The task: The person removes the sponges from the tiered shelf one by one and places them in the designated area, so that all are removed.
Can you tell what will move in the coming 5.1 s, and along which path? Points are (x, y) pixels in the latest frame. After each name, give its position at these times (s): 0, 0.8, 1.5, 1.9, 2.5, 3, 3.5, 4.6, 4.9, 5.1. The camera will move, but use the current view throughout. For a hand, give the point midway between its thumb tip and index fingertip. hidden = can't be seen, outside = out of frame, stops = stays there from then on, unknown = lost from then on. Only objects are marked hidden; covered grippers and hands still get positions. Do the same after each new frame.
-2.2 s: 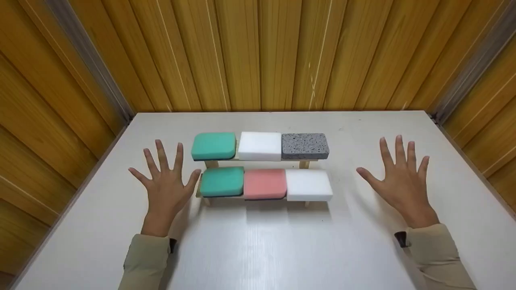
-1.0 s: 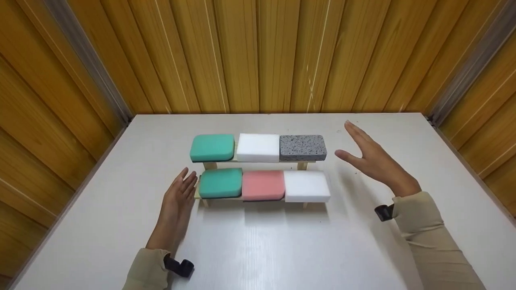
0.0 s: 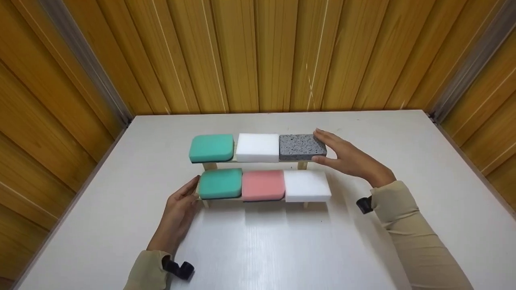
gray speckled sponge: (302, 146) (303, 147) (311, 146) (318, 145) (332, 144) (341, 148) (343, 155) (342, 167) stops
right hand: (319, 149) (317, 151) (326, 149) (333, 149) (348, 149) (357, 152) (357, 160) (356, 168) stops

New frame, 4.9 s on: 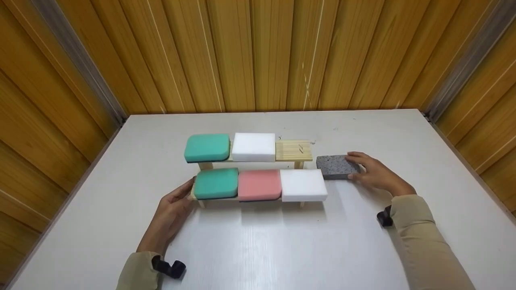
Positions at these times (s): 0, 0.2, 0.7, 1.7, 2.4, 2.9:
right hand: (352, 169) (351, 170) (351, 171) (352, 153) (337, 144) (323, 141)

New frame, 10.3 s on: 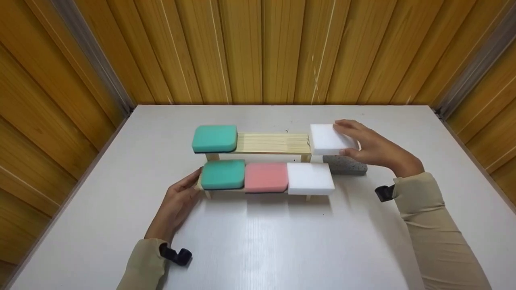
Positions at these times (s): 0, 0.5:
white foam sponge: (332, 139) (343, 139)

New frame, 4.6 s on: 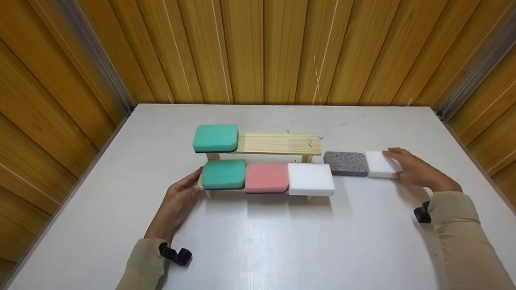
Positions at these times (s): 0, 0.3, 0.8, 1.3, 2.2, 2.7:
right hand: (394, 166) (393, 168) (393, 167) (391, 168) (385, 158) (374, 151)

